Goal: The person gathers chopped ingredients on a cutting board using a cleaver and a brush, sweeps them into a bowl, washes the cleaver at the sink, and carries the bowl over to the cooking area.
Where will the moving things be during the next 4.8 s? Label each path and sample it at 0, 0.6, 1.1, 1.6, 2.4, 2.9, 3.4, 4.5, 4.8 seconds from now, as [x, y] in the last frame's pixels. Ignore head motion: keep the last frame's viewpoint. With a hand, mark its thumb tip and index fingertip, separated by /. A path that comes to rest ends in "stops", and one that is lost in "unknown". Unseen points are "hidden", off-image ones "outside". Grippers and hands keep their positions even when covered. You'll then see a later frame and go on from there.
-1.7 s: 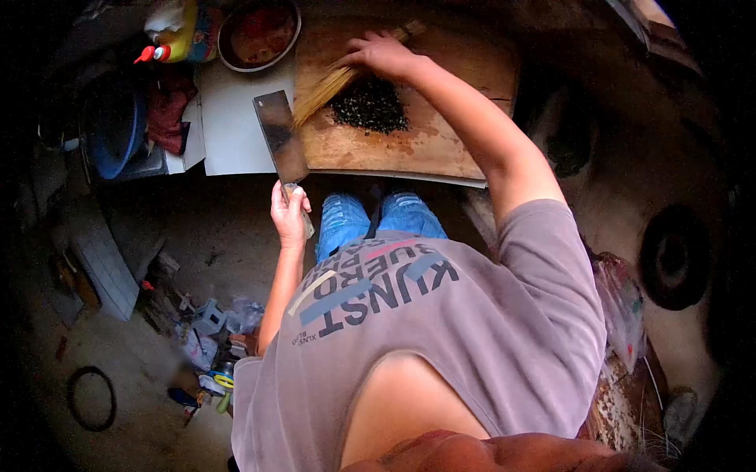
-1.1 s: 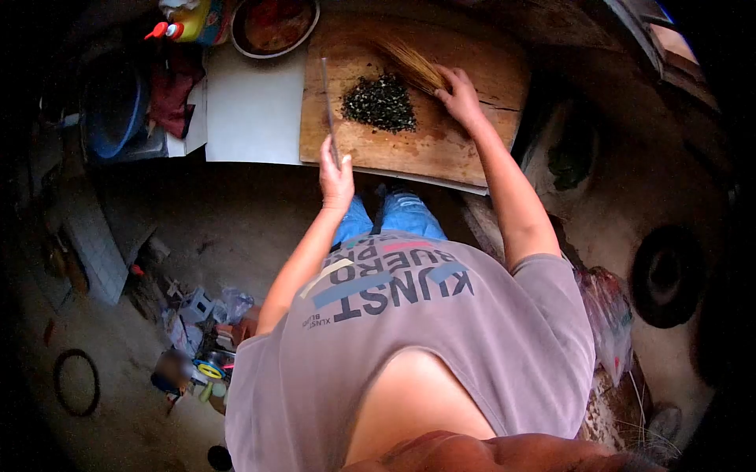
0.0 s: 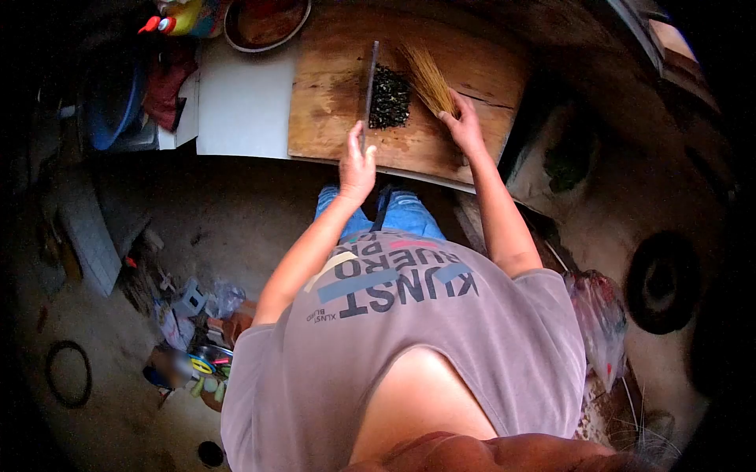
steel cleaver with wooden handle: [370, 94] [345, 110] [344, 111] [311, 91] [320, 101] [320, 103] [320, 103] hidden hidden
straw hand brush: [437, 94] [377, 131] [471, 110] [487, 100] [469, 94] [451, 161] hidden hidden hidden
left hand: [372, 147]/[358, 123] [346, 159]/[341, 152] [327, 175]/[324, 146] [303, 131]/[305, 135] [311, 155]/[304, 159] [310, 255]/[314, 249] [286, 347]/[290, 343] [304, 384]/[303, 383] [308, 400]/[308, 398]
right hand: [441, 114]/[448, 90] [405, 156]/[391, 134] [466, 131]/[481, 108] [482, 119]/[503, 101] [466, 112]/[483, 88] [366, 192]/[363, 190] [291, 320]/[291, 313] [281, 371]/[280, 369] [288, 370]/[289, 368]

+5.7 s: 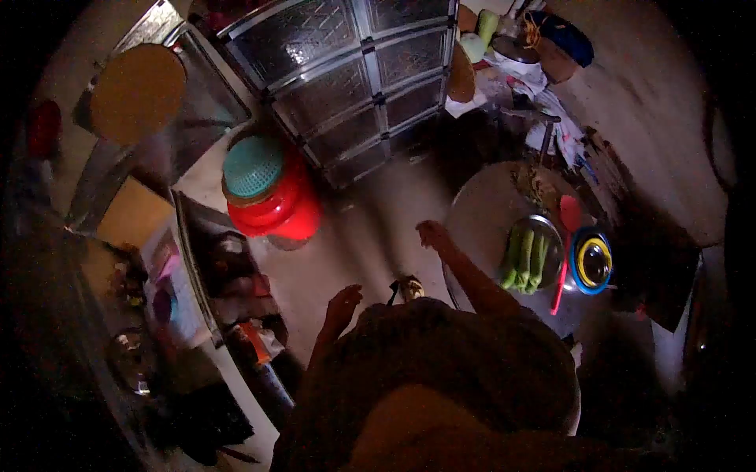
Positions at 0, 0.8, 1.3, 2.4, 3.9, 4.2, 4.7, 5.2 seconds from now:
small white bowl: hidden hidden hidden [389, 22] [454, 437] outside outside outside
metal-framed cabinet door: [413, 12] outside [429, 2] [447, 8] hidden hidden hidden hidden
left hand: [356, 297]/[360, 288] [326, 79]/[332, 78] [353, 33]/[355, 25] [377, 43]/[382, 41] [434, 418]/[446, 428] [462, 467]/[470, 461] outside outside
right hand: [421, 226]/[417, 229] [364, 16]/[376, 8] [398, 28]/[408, 26] [435, 35]/[444, 31] [440, 438]/[456, 430] outside outside outside

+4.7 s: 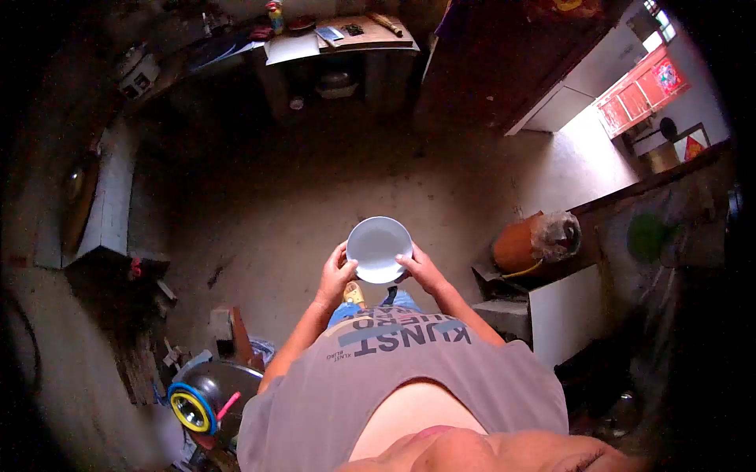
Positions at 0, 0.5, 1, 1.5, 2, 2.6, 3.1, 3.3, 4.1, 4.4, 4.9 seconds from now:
steel cleaver with wooden handle: [330, 35] [330, 35] [330, 35] [330, 35] [329, 35] [328, 38] [336, 33] [340, 30] [346, 35] [345, 32] [343, 24]
straw hand brush: [385, 22] [385, 22] [385, 22] [385, 22] [385, 22] [382, 20] [381, 35] [371, 35] [360, 41] [360, 37] [376, 35]
small white bowl: [379, 249] [375, 128] [385, 54] [381, 30] [371, 19] [365, 16] stops
left hand: [357, 262]/[355, 244] [343, 121]/[346, 123] [342, 56]/[342, 59] [332, 35]/[330, 38] [334, 40]/[324, 39] [331, 42]/[325, 43] [329, 36]/[325, 35] [332, 33]/[330, 32] [343, 40]/[339, 38] [344, 35]/[340, 35] [340, 26]/[337, 28]
right hand: [398, 258]/[396, 242] [389, 131]/[385, 131] [391, 57]/[389, 58] [382, 32]/[382, 33] [371, 19]/[373, 22] [379, 17]/[381, 10] [384, 29]/[382, 24] [375, 29]/[372, 25] [357, 34]/[363, 31] [358, 31]/[364, 27] [378, 31]/[377, 23]

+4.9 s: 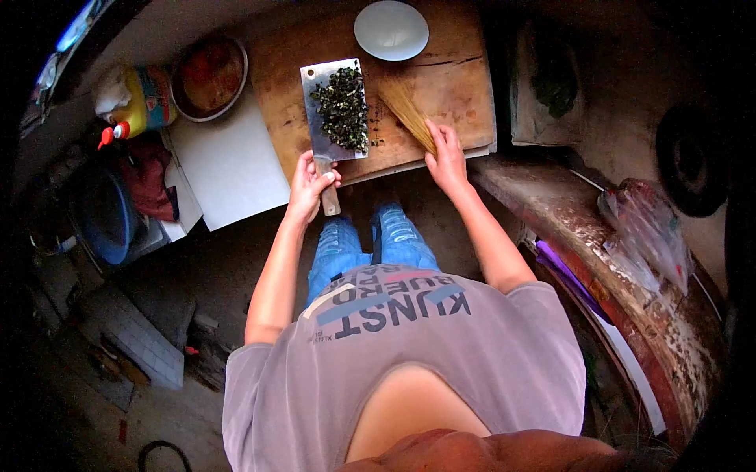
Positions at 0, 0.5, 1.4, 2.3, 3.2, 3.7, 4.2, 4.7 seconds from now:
steel cleaver with wooden handle: [333, 116] [340, 79] [353, 71] [316, 141] [283, 134] [264, 149] [278, 143] [291, 137]
straw hand brush: [419, 127] [440, 117] [399, 72] [415, 107] [379, 115] [325, 107] [360, 130] [397, 126]
pile of chopped dark greens: [341, 109] [349, 68] [367, 34] [386, 36] stops
left hand: [334, 174]/[321, 151] [341, 140]/[327, 117] [356, 119]/[337, 97] [326, 204]/[310, 184] [299, 188]/[282, 172] [284, 203]/[266, 189] unknown
right hand: [431, 154]/[431, 122] [449, 147]/[455, 117] [431, 80]/[406, 63] [448, 128]/[434, 102] [390, 138]/[392, 105] [325, 91]/[333, 80] [362, 150]/[367, 121] [425, 143]/[405, 124]

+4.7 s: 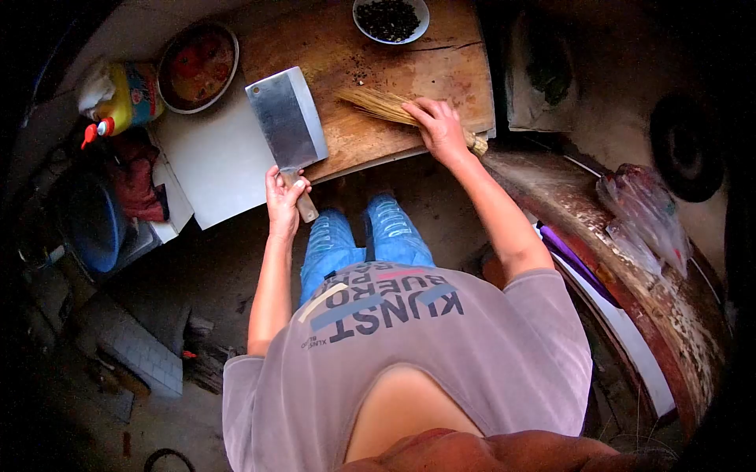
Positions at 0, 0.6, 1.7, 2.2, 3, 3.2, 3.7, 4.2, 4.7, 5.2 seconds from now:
steel cleaver with wooden handle: [287, 124] [317, 107] [312, 117] [310, 118] [295, 133] [294, 135] [299, 131] [332, 58] [339, 104] [355, 122]
straw hand brush: [399, 111] [375, 128] [370, 135] [370, 127] [381, 92] [386, 111] [402, 106] [372, 97] [431, 67] [365, 146]
left hand: [303, 181]/[284, 164] [333, 162]/[316, 145] [331, 170]/[313, 155] [330, 170]/[312, 156] [320, 184]/[300, 172] [319, 184]/[300, 172] [322, 183]/[304, 168] [346, 130]/[326, 108] [338, 171]/[321, 145] [318, 197]/[336, 176]
right hand: [429, 128]/[409, 108] [377, 146]/[389, 121] [376, 149]/[381, 119] [378, 141]/[380, 112] [398, 115]/[391, 86] [389, 136]/[392, 107] [409, 142]/[409, 108] [411, 116]/[387, 96] [437, 93]/[448, 61] [401, 166]/[384, 134]

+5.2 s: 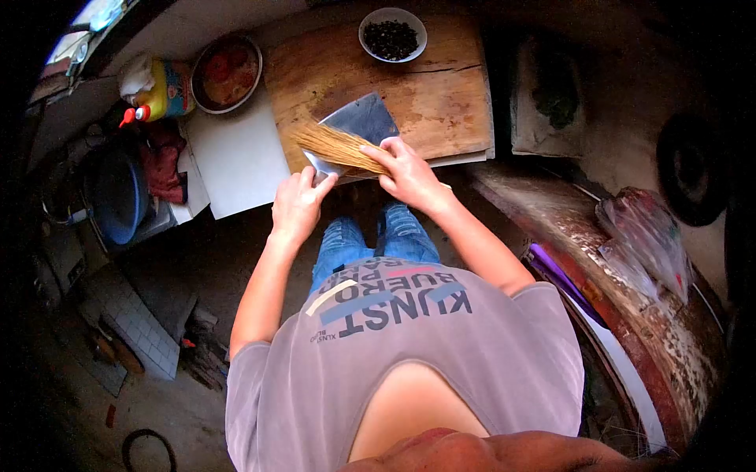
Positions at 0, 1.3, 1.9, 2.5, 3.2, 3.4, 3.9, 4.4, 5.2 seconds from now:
steel cleaver with wooden handle: [351, 132] [271, 136] [272, 161] [259, 208] [258, 259] [260, 269] [272, 286] [262, 302] [257, 326]
straw hand brush: [358, 153] [454, 100] [443, 141] [340, 238] [338, 212] [422, 150] [399, 154] [372, 150] [261, 241]
left hand: [314, 195]/[331, 177] [298, 170]/[280, 166] [299, 195]/[282, 192] [307, 250]/[287, 249] [301, 294]/[284, 293] [303, 302]/[286, 301] [310, 315]/[296, 312] [300, 325]/[289, 322] [289, 339]/[284, 338]
right hand: [389, 173]/[374, 143] [472, 134]/[478, 110] [465, 170]/[467, 139] [369, 247]/[351, 221] [368, 235]/[357, 205] [408, 183]/[418, 159] [407, 194]/[417, 162] [374, 197]/[378, 166] [287, 259]/[274, 237]

